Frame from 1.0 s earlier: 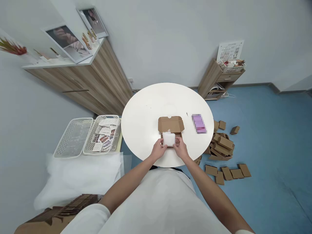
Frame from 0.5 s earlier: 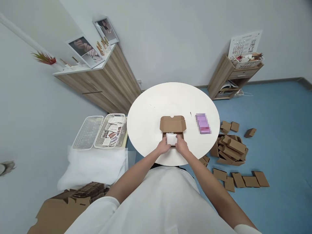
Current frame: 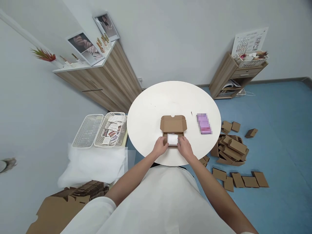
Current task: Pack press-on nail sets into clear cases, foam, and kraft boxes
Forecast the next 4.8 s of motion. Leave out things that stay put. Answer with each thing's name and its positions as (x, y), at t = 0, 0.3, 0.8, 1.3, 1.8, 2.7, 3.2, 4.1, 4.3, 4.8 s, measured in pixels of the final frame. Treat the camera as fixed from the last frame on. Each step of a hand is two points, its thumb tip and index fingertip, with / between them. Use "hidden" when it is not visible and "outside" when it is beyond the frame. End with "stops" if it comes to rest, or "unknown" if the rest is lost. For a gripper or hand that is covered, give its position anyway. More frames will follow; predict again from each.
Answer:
kraft mailer box: (173, 132) (173, 133) (170, 132) (171, 129) (171, 136) (169, 139) stops
left hand: (167, 144)/(167, 139) (164, 144)/(163, 139) (153, 126)/(156, 128) (154, 123)/(162, 125) (162, 135)/(163, 136) (166, 150)/(160, 136) (163, 142)/(159, 135) (162, 142)/(159, 135) (162, 142)/(160, 135) (159, 138)/(159, 134)
right hand: (180, 144)/(177, 139) (182, 142)/(183, 138) (187, 124)/(183, 126) (187, 123)/(182, 122) (183, 138)/(182, 136) (180, 144)/(181, 136) (181, 137)/(180, 141) (180, 135)/(179, 138) (180, 134)/(180, 140) (181, 137)/(179, 134)

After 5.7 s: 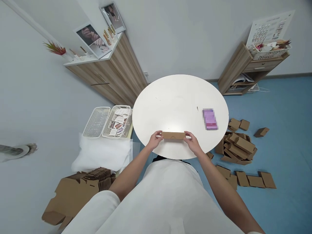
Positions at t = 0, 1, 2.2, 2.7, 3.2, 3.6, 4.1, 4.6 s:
kraft mailer box: (174, 136) (171, 142) (182, 155) (208, 167) (245, 157) (255, 157) stops
left hand: (162, 137)/(162, 132) (164, 145)/(161, 139) (176, 145)/(175, 143) (222, 155)/(216, 152) (273, 155)/(264, 148) (250, 164)/(240, 153) (222, 158)/(220, 151) (168, 148)/(168, 143)
right hand: (185, 139)/(184, 132) (181, 147)/(183, 141) (191, 160)/(196, 157) (241, 180)/(240, 176) (292, 176)/(299, 176) (259, 178)/(266, 175) (235, 162)/(239, 156) (180, 156)/(181, 144)

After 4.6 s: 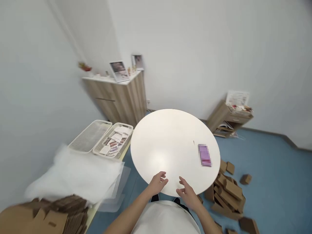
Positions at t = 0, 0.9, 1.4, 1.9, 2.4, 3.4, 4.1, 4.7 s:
left hand: (168, 178)/(167, 173) (149, 182)/(146, 177) (120, 194)/(118, 188) (99, 203)/(99, 196) (96, 187)/(97, 182) (109, 155)/(109, 154) (106, 152)/(105, 149) (101, 157)/(105, 157)
right hand: (179, 189)/(180, 176) (168, 167)/(167, 167) (145, 171)/(145, 169) (122, 179)/(123, 176) (113, 162)/(114, 161) (109, 152)/(105, 148) (108, 145)/(109, 145) (109, 154)/(113, 154)

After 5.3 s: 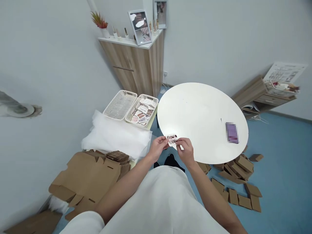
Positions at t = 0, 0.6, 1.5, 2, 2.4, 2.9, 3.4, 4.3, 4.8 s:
card of press-on nails: (172, 140) (202, 134) (215, 135) (210, 135) (197, 133) (170, 129) (166, 126) (166, 121) (166, 120)
left hand: (169, 140)/(169, 141) (201, 133)/(199, 133) (215, 141)/(210, 126) (210, 139)/(209, 128) (196, 136)/(194, 126) (169, 132)/(169, 126) (165, 130)/(163, 124) (163, 126)/(163, 118) (163, 126)/(163, 118)
right hand: (179, 144)/(176, 145) (214, 138)/(212, 132) (218, 142)/(218, 131) (214, 142)/(216, 130) (201, 139)/(202, 129) (173, 133)/(174, 125) (168, 131)/(171, 123) (166, 125)/(170, 120) (167, 125)/(171, 121)

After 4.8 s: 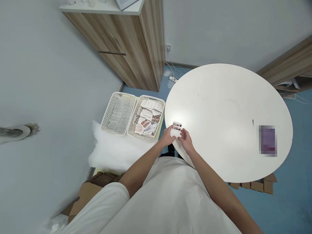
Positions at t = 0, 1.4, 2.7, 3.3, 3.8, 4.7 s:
clear plastic hinged case: hidden hidden hidden (124, 121) (123, 122) (136, 167)
left hand: (174, 137)/(173, 126) (173, 179)/(169, 169) (123, 143)/(122, 137) (124, 126)/(122, 119) (122, 127)/(121, 119) (132, 173)/(136, 166)
right hand: (179, 137)/(183, 129) (200, 162)/(196, 157) (130, 131)/(129, 124) (127, 123)/(129, 121) (126, 123)/(127, 121) (143, 165)/(143, 153)

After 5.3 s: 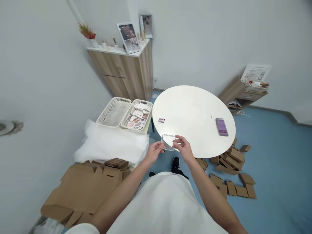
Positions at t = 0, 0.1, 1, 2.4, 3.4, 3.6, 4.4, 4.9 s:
clear plastic hinged case: (168, 142) (173, 140) (212, 130) (204, 130) (209, 130) (210, 130) (206, 129) (201, 129)
left hand: (164, 144)/(164, 143) (170, 143)/(170, 142) (208, 134)/(203, 128) (201, 130)/(196, 126) (209, 136)/(204, 125) (209, 137)/(204, 125) (204, 138)/(198, 131) (202, 138)/(195, 131)
right hand: (175, 143)/(175, 137) (181, 142)/(180, 136) (217, 129)/(210, 126) (212, 138)/(212, 129) (213, 137)/(212, 128) (215, 135)/(212, 128) (212, 127)/(207, 127) (211, 131)/(206, 130)

